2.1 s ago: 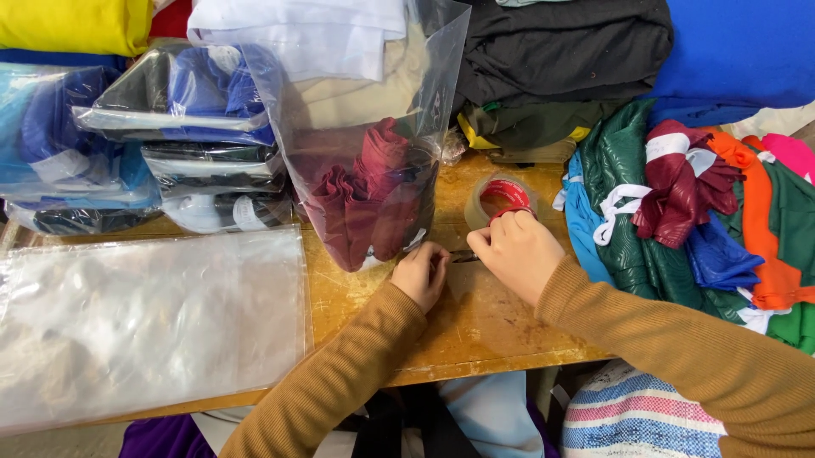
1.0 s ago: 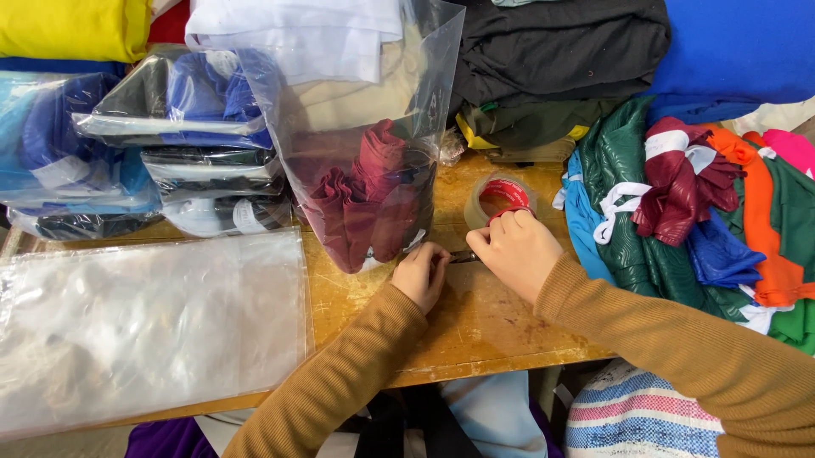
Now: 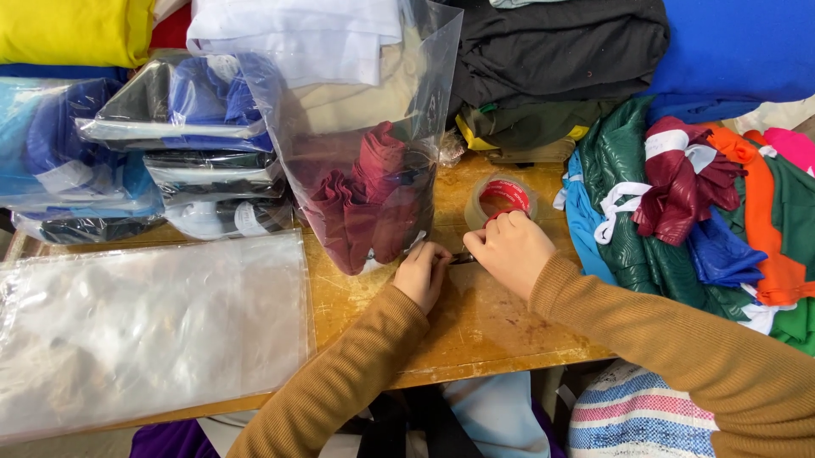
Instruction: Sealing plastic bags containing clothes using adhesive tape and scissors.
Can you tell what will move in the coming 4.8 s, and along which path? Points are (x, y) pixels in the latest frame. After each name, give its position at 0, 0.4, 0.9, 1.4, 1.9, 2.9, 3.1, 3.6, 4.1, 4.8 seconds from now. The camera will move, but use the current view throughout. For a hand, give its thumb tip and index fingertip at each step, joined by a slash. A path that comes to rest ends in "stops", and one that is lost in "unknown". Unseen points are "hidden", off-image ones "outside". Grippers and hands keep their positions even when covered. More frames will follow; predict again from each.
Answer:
red-handled scissors: (476, 254) (474, 253) (495, 290) (516, 281) (522, 275) stops
left hand: (447, 259)/(446, 256) (446, 260)/(446, 257) (440, 251)/(441, 248) (446, 250)/(443, 245) (471, 239)/(464, 231) (502, 239)/(491, 214) (501, 237)/(489, 218) (502, 235)/(492, 215) (499, 235)/(490, 223) (497, 241)/(494, 209)
right hand: (490, 239)/(492, 240) (483, 244)/(484, 245) (509, 301)/(504, 272) (542, 299)/(542, 256) (499, 261)/(495, 236) (510, 207)/(517, 203) (509, 210)/(517, 205) (509, 211)/(519, 204) (506, 218)/(518, 198) (577, 180)/(576, 177)

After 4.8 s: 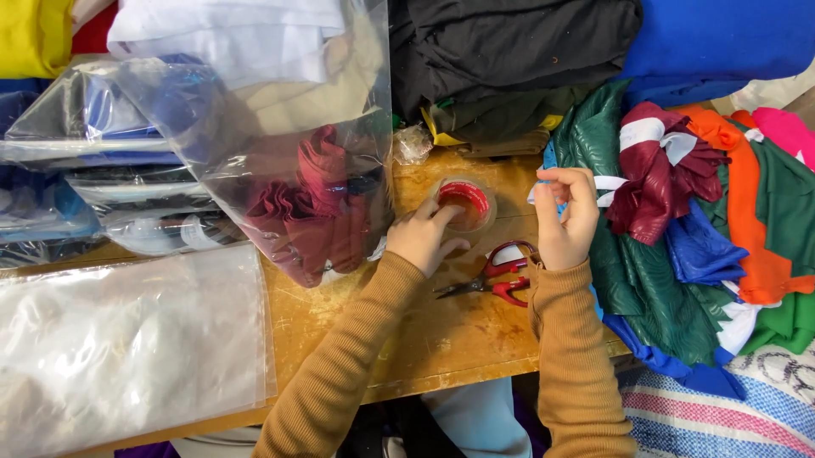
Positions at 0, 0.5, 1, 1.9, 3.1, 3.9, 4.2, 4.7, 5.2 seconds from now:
left hand: (464, 244)/(461, 210) (442, 263)/(430, 239) (434, 251)/(434, 234) (432, 246)/(428, 247) (435, 230)/(434, 216) (447, 251)/(448, 232) (444, 251)/(442, 241) (437, 254)/(433, 250) (440, 252)/(436, 225)
right hand: (537, 181)/(537, 177) (510, 250)/(508, 238) (487, 260)/(492, 254) (465, 251)/(484, 185) (468, 242)/(494, 182) (467, 239)/(496, 177) (465, 240)/(495, 177) (468, 238)/(499, 175) (481, 241)/(507, 186)

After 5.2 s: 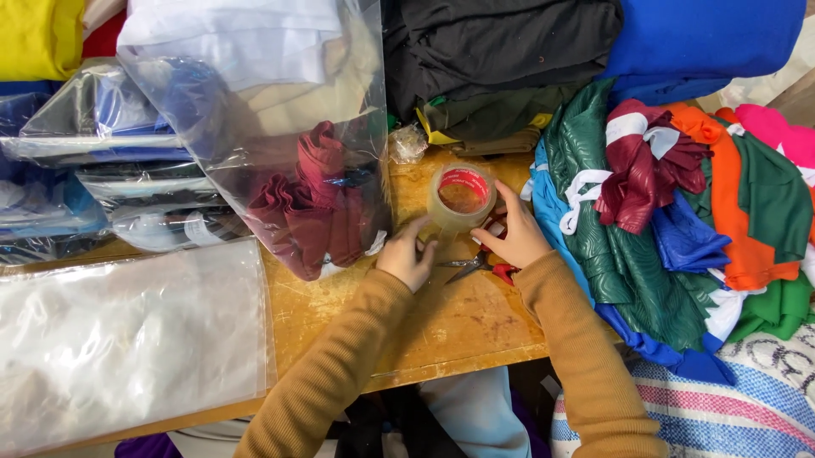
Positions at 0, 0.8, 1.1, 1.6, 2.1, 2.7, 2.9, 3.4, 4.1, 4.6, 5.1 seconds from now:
red-handled scissors: (485, 262) (485, 262) (485, 262) (490, 262) (482, 257) (420, 237) (389, 239) (382, 244) (399, 251) (401, 251) (390, 248)
clear tape roll with red core: (461, 197) (461, 196) (442, 199) stops
left hand: (434, 245)/(430, 219) (429, 240)/(432, 233) (419, 239)/(424, 232) (417, 240)/(418, 239) (414, 238)/(411, 236) (410, 258)/(409, 256) stops
right hand: (474, 234)/(498, 181) (476, 232)/(493, 180) (498, 234)/(500, 193) (525, 279)/(513, 252) (515, 277)/(515, 232) (458, 218)/(448, 208) (421, 210)/(420, 211) (414, 217)/(418, 218) (475, 247)/(442, 220) (456, 229)/(444, 223) (429, 220)/(431, 224)

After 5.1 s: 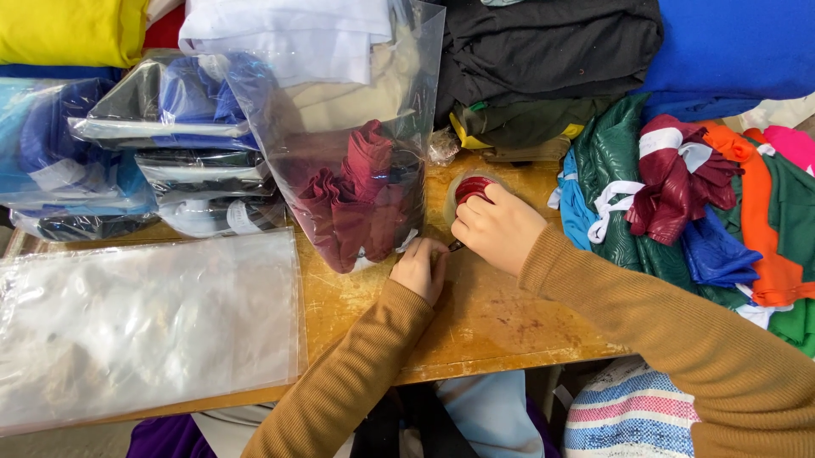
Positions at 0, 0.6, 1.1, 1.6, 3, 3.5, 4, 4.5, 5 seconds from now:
red-handled scissors: (466, 239) (515, 273) (554, 256) stops
clear tape roll with red core: (476, 201) (476, 201) (476, 201) (476, 201) (500, 207) (499, 207) (497, 204) (497, 203) (490, 204)
left hand: (446, 257)/(444, 253) (443, 249)/(441, 250) (456, 254)/(449, 242) (470, 266)/(457, 248) (489, 242)/(473, 199) (480, 239)/(473, 204) (480, 236)/(482, 205) (480, 236)/(481, 214) (477, 234)/(477, 221)
right hand: (466, 222)/(467, 226) (530, 286)/(530, 250) (509, 256)/(509, 234) (517, 223)/(515, 223) (496, 195)/(537, 166) (491, 200)/(531, 173) (483, 208)/(522, 175) (483, 208)/(523, 174) (484, 219)/(522, 174)

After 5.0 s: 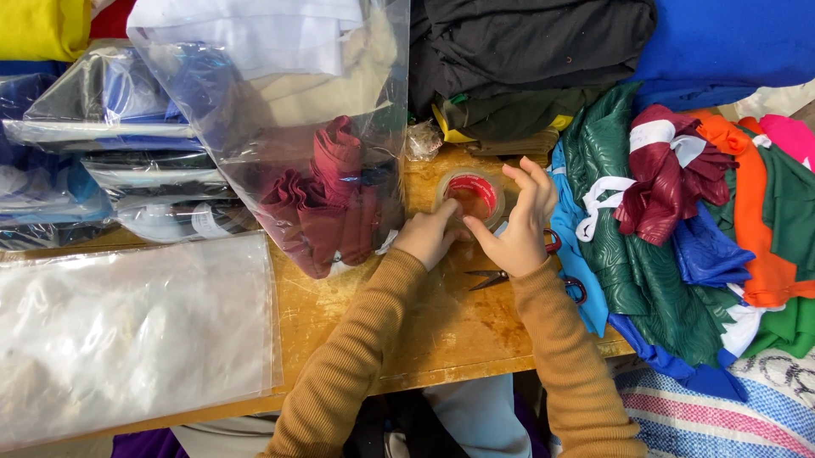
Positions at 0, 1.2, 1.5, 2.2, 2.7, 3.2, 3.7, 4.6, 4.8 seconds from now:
left hand: (459, 232)/(458, 219) (456, 240)/(464, 209) (452, 243)/(463, 218) (445, 238)/(440, 222) (464, 269)/(458, 244) (446, 243)/(439, 214) (440, 238)/(438, 216) (451, 238)/(450, 231) (448, 238)/(446, 235)
right hand: (465, 218)/(503, 171) (468, 232)/(476, 221) (465, 234)/(479, 212) (482, 224)/(506, 187) (510, 206)/(512, 181) (504, 226)/(509, 182) (470, 227)/(508, 165) (475, 228)/(518, 167) (475, 226)/(516, 167)

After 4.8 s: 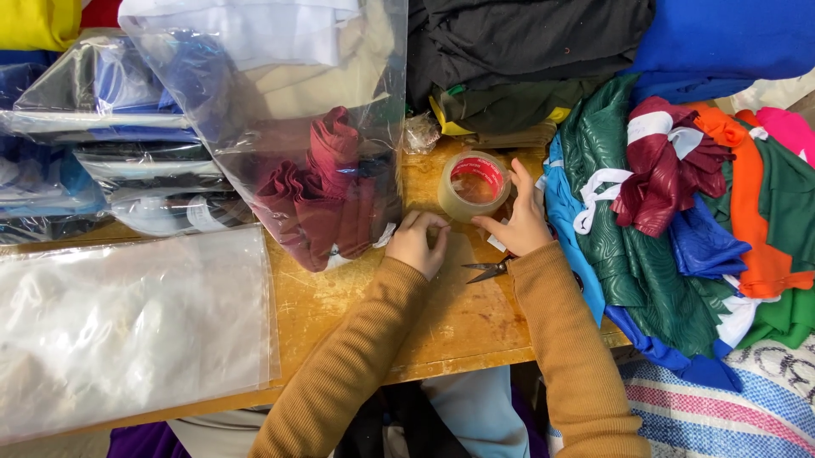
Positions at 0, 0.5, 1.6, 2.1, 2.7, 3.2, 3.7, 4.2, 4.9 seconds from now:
red-handled scissors: (508, 265) (508, 265) (503, 257) (509, 267) (514, 260) (505, 258) (482, 263) (465, 237) (429, 239)
left hand: (446, 231)/(445, 228) (440, 225)/(439, 226) (419, 247)/(414, 241) (423, 252)/(423, 249) stops
right hand: (474, 219)/(515, 159) (463, 219)/(514, 156) (522, 266)/(527, 231) (543, 283)/(536, 256) (550, 272)/(544, 243) (542, 269)/(539, 237) (507, 260)/(517, 247) (515, 253)/(510, 211) (497, 240)/(472, 217)

